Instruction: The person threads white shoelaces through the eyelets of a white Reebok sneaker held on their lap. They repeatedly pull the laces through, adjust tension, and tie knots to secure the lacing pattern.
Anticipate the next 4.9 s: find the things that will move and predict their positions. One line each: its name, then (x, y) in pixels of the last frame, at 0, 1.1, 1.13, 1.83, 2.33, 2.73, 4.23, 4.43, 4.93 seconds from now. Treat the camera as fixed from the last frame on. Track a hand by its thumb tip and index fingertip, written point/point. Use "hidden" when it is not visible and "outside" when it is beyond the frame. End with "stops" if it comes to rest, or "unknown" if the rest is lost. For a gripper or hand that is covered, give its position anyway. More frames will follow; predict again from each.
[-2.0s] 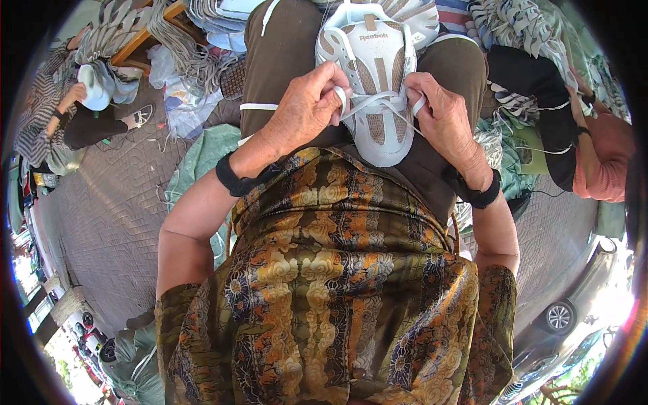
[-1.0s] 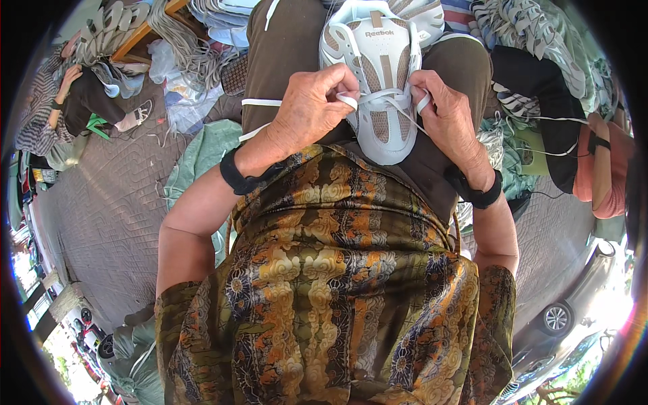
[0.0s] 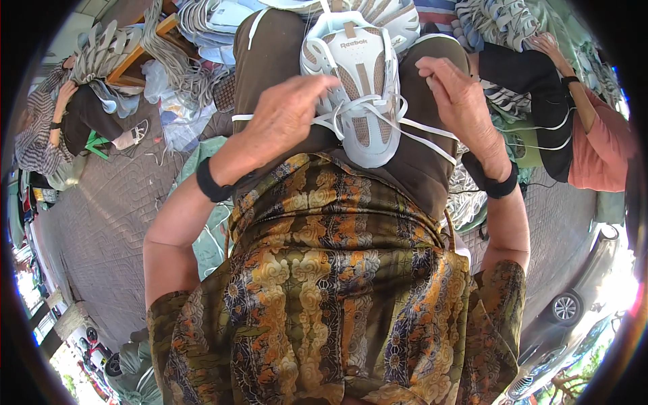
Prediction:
white shoelace: (364, 106) (370, 108) (370, 107) (371, 113) (367, 109) (320, 121) (374, 100) (370, 96) (358, 93)
left hand: (314, 93)/(331, 84) (335, 103)/(335, 100) (336, 103)/(336, 101) (347, 101)/(337, 100) (346, 96)/(339, 95) (394, 180)/(387, 173) (300, 108)/(298, 109) (276, 93)/(272, 96) (222, 102)/(220, 106)
right hand: (434, 81)/(423, 65) (402, 102)/(397, 93) (402, 101)/(397, 92) (381, 98)/(384, 95) (369, 69)/(371, 70) (238, 75)/(246, 89) (480, 89)/(473, 81) (489, 70)/(473, 68) (481, 61)/(470, 89)

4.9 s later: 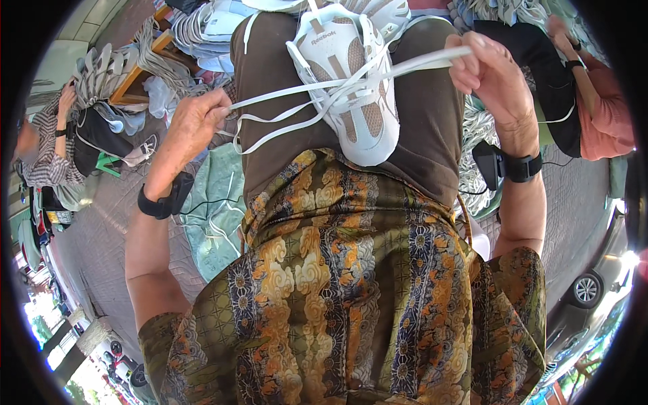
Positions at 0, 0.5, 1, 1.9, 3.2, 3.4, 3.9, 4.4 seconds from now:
white shoelace: (352, 87) (345, 91) (339, 97) (358, 93) (360, 90) stops
left hand: (223, 111)/(222, 115) (183, 133)/(183, 134) (154, 152)/(153, 152) (332, 110)/(333, 103) (341, 102)/(331, 106) (347, 109)/(338, 112) (345, 105)/(340, 97) (345, 102)/(340, 96)
right hand: (472, 39)/(464, 69) (423, 42)/(416, 75) (379, 65)/(370, 77) (377, 80)/(380, 75) (373, 66)/(370, 65) stops

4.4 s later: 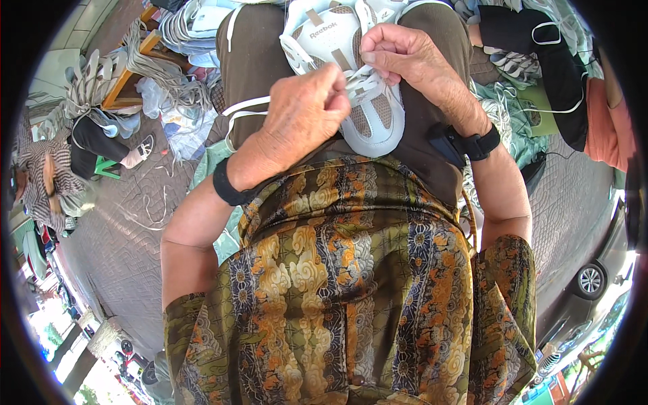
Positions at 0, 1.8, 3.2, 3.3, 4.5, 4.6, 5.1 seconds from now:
white shoelace: (360, 81) (356, 86) (369, 84) (369, 84) (367, 70) (368, 70) (371, 64)
left hand: (339, 95)/(333, 89) (322, 93)/(324, 73) (341, 103)/(344, 98) (341, 102)/(345, 98) (353, 102)/(343, 102) (352, 101)/(342, 101) (348, 89)/(348, 76)

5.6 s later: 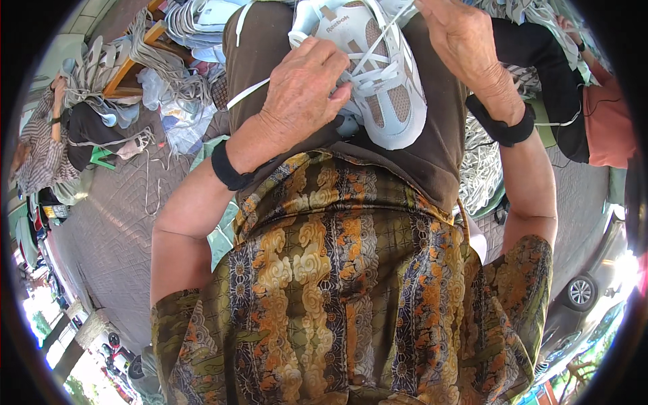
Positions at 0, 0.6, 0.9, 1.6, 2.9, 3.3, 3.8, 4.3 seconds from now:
white Reebok sneaker: (367, 69) (362, 75) (361, 76) (359, 79) (356, 81) (354, 76) stops
white shoelace: (373, 67) (371, 73) (369, 74) (359, 83) (358, 84) (353, 83) (354, 84) (358, 84)
left hand: (346, 87)/(343, 67) (335, 81)/(339, 70) (327, 79)/(327, 73) (316, 79)/(312, 77) (302, 86)/(297, 90) (268, 91)/(264, 96) (218, 123)/(214, 111) (176, 140)/(174, 139)
right hand: (427, 7)/(427, 5) (437, 31)/(436, 36) (440, 25)/(438, 32) (387, 85)/(391, 78) (379, 56)/(377, 50) (391, 46)/(382, 30) (419, 62)/(415, 54) (554, 84)/(550, 76)

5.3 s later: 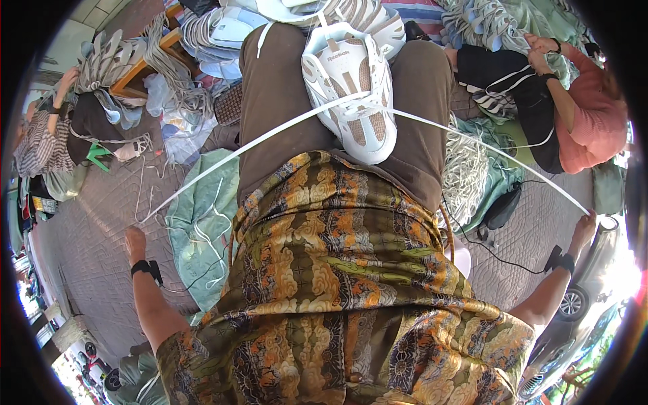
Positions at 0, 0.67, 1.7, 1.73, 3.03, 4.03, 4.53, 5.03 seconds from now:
left hand: (135, 228)/(136, 231) (152, 187)/(148, 180) (306, 100)/(315, 99) (307, 99)/(315, 98) (315, 103)/(322, 96) (316, 103)/(330, 89) (329, 111)/(338, 92) (337, 98)/(329, 95)
right hand: (588, 217)/(590, 208) (398, 92)/(393, 85) (389, 93)/(386, 88) (388, 94)/(385, 90) (381, 84)/(381, 74) (411, 70)/(404, 58) (388, 88)/(377, 77) (383, 87)/(381, 82)

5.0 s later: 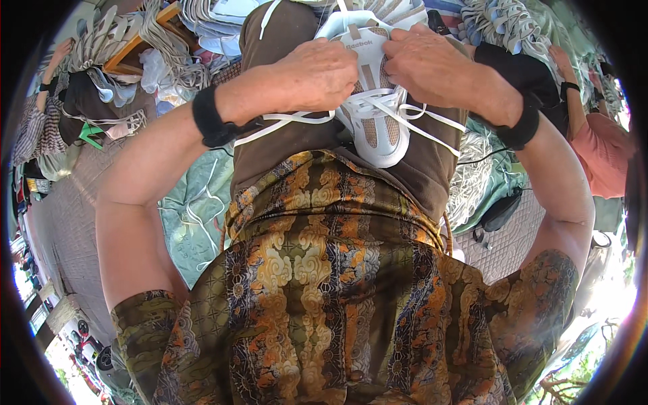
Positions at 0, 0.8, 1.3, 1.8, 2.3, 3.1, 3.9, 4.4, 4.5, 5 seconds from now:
white shoelace: (375, 102) (306, 116) (347, 106) (371, 94) (383, 91) (361, 89) (366, 89) (365, 95) stops
left hand: (349, 87)/(340, 83) (388, 205)/(387, 197) (469, 259)/(457, 245) (375, 9)/(375, 2) (349, 76)/(345, 71) (158, 122)/(157, 123) (298, 115)/(300, 112) (339, 117)/(331, 109) (341, 117)/(333, 110) (331, 108)/(334, 100)
right hand: (401, 80)/(399, 75) (318, 81)/(313, 72) (316, 65)/(304, 48) (431, 163)/(427, 151) (492, 73)/(486, 88) (415, 65)/(403, 78) (402, 99)/(398, 90) (393, 91)/(387, 79) (393, 91)/(386, 79) (392, 97)/(396, 83)

